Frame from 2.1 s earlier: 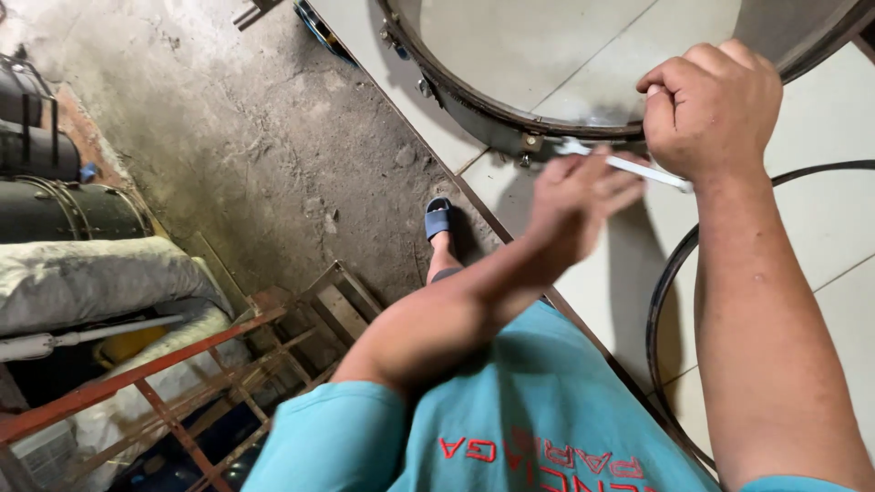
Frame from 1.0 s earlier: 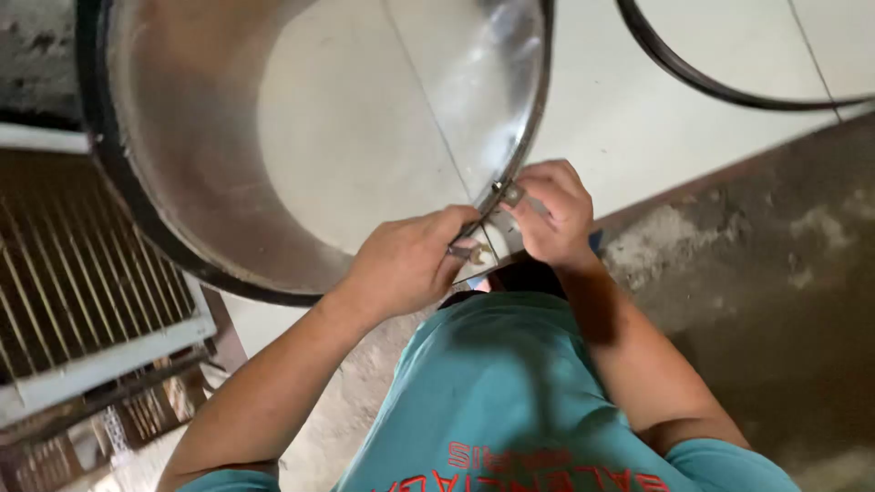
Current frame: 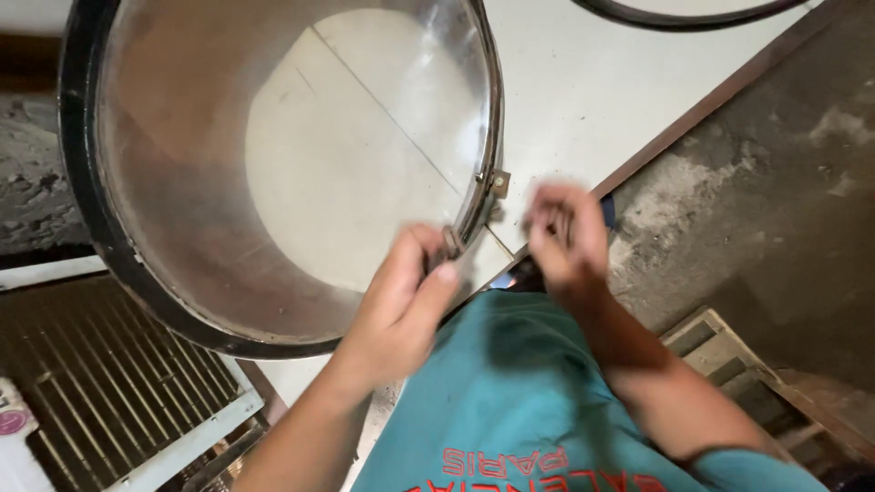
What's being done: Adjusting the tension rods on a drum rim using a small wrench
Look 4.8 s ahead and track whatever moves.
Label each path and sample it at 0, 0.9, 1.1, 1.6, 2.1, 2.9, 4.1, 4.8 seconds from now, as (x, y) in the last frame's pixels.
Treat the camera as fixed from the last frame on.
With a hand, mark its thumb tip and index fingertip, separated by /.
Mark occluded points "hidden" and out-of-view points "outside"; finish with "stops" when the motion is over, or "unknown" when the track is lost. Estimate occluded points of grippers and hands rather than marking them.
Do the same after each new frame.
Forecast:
small silver combination wrench: (453, 243) (521, 229) (521, 232) (516, 227) (541, 214) (571, 154) (504, 217) (552, 149)
left hand: (456, 262)/(452, 239) (456, 252)/(455, 216) (451, 248)/(455, 217) (447, 249)/(455, 217) (445, 252)/(458, 218) (443, 257)/(458, 221) (442, 252)/(454, 219) (437, 256)/(450, 219)
right hand: (525, 229)/(527, 198) (534, 260)/(513, 241) (534, 261)/(514, 244) (525, 261)/(516, 237) (559, 235)/(547, 219) (596, 167)/(580, 147) (502, 256)/(498, 221) (568, 148)/(545, 142)

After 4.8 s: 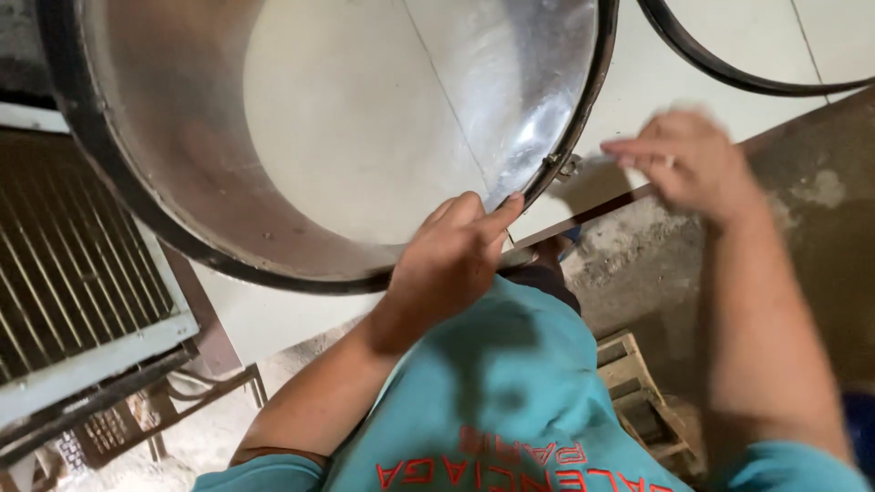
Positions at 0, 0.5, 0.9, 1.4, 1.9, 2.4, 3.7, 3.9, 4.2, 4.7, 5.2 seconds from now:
small silver combination wrench: (610, 160) (633, 176) (641, 242) (600, 199) (588, 198) (591, 146) (584, 207) (601, 161) (677, 126) (571, 205) (641, 172)
left hand: (491, 232)/(517, 199) (488, 238)/(519, 200) (494, 240)/(518, 201) (496, 240)/(519, 205) (493, 234)/(521, 202) (496, 229)/(518, 198) (497, 227)/(523, 199) (495, 230)/(519, 202) (488, 227)/(523, 199) (491, 231)/(518, 201) (527, 190)/(545, 161)
right hand: (626, 164)/(606, 151) (646, 197)/(639, 174) (663, 269)/(640, 245) (594, 200)/(590, 200) (581, 195)/(580, 198) (592, 157)/(604, 135) (583, 267)/(580, 198) (631, 164)/(590, 156) (651, 138)/(637, 118) (559, 177)/(569, 170) (625, 201)/(604, 191)

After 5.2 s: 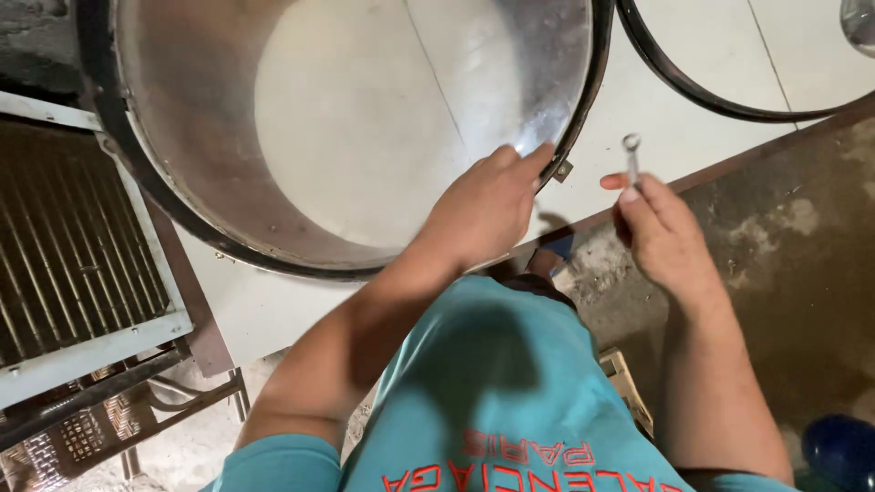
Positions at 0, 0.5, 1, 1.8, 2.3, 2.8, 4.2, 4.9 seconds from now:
small silver combination wrench: (633, 174) (577, 192) (570, 192) (574, 208) (566, 213) (603, 196) (620, 144) (579, 207)
left hand: (529, 187)/(546, 161) (541, 159)/(546, 156) (524, 219)/(519, 187) (515, 215)/(513, 200) (517, 214)/(515, 197) (518, 215)/(513, 205) (503, 221)/(503, 222) (508, 207)/(511, 209)
right hand: (619, 200)/(599, 192) (537, 181)/(549, 172) (539, 174)/(556, 173) (536, 175)/(554, 169) (540, 173)/(555, 172) (589, 204)/(595, 168) (658, 150)/(621, 139) (586, 234)/(576, 208)

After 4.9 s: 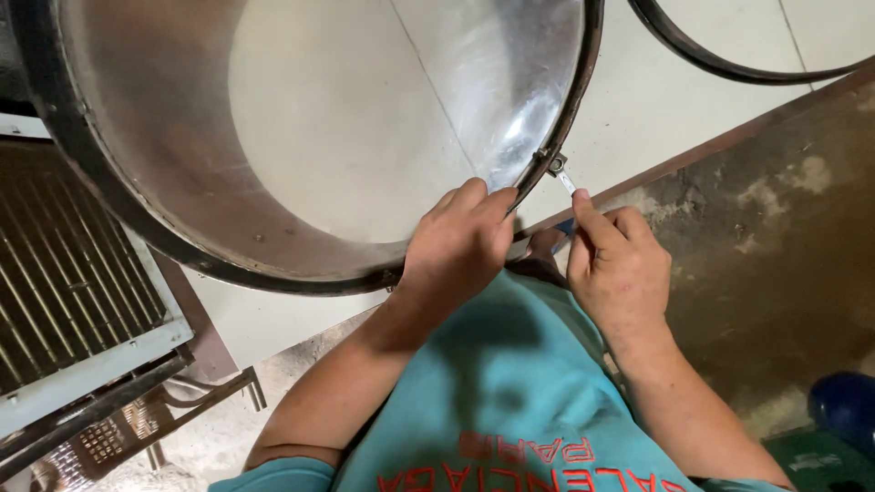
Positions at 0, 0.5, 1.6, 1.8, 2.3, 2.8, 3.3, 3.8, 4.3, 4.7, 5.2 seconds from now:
small silver combination wrench: (578, 198) (578, 127) (583, 161) (581, 233) (620, 211) (585, 198) (563, 195) (589, 133) (584, 207) (567, 205) (580, 193)
left hand: (501, 208)/(504, 208) (499, 217)/(497, 220) (510, 223)/(512, 191) (551, 277)/(559, 227) (590, 262)/(589, 252) (531, 185)/(539, 177) (532, 184)/(540, 173) (529, 193)/(536, 170) (530, 189)/(540, 177) stops
right hand: (586, 227)/(575, 200) (625, 103)/(580, 124) (584, 178)/(584, 162) (600, 245)/(596, 229) (594, 231)/(577, 217) (591, 207)/(576, 226) (567, 206)/(540, 210) (609, 131)/(605, 127) (594, 220)/(590, 188) (570, 229)/(571, 194) (581, 204)/(576, 180)

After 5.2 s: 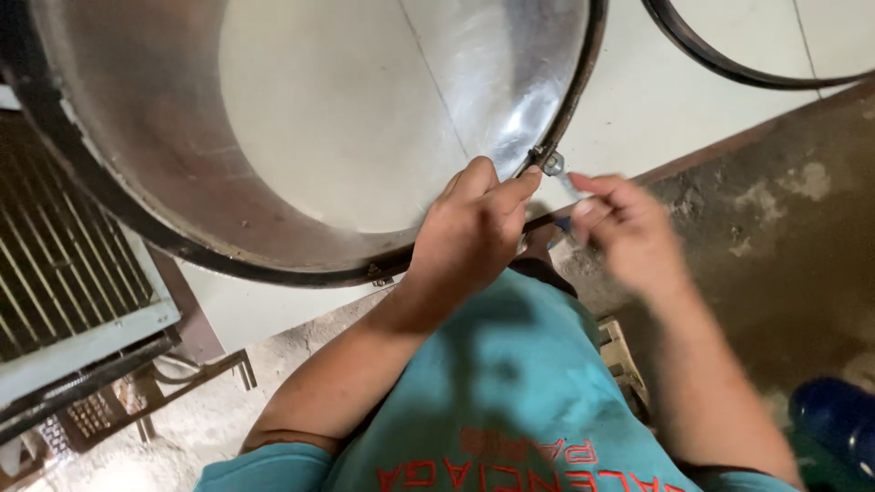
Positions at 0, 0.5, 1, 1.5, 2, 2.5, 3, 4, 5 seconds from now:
small silver combination wrench: (573, 195) (618, 124) (573, 195) (560, 202) (589, 162) (594, 168) (562, 194) (620, 123) (546, 196)
left hand: (516, 189)/(532, 180) (515, 195)/(531, 174) (521, 194)/(531, 177) (515, 195)/(529, 177) (508, 199)/(531, 171) (514, 195)/(535, 172) (515, 195)/(529, 174) (496, 195)/(520, 166) (498, 200)/(521, 168)
right hand: (573, 207)/(570, 181) (633, 127)/(626, 121) (580, 217)/(578, 189) (564, 234)/(564, 195) (629, 181)/(582, 148) (629, 201)/(602, 163) (571, 229)/(563, 196) (654, 147)/(614, 120) (555, 228)/(549, 189)

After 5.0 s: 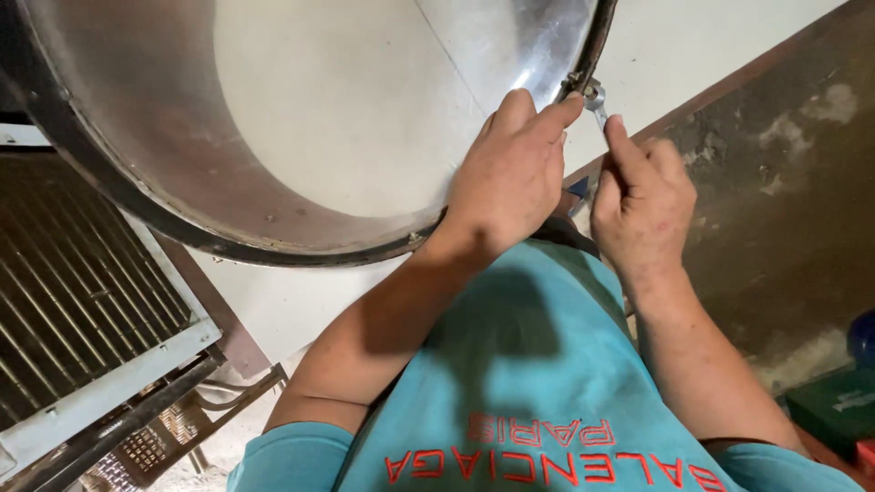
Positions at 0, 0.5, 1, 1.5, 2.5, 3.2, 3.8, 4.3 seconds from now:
small silver combination wrench: (607, 130) (605, 129) (596, 127) (636, 92) (615, 116) (585, 130) (622, 51) (638, 104)
left hand: (556, 141)/(577, 102) (552, 142)/(578, 100) (554, 139)/(577, 94) (565, 129)/(587, 99) (557, 134)/(570, 99) (542, 146)/(568, 96) (549, 135)/(584, 82) (546, 136)/(568, 89)
right hand: (620, 164)/(611, 119) (619, 173)/(603, 115) (599, 158)/(605, 112) (632, 102)/(616, 81) (636, 138)/(617, 99) (579, 159)/(585, 108) (650, 72)/(607, 63) (655, 123)/(631, 96)

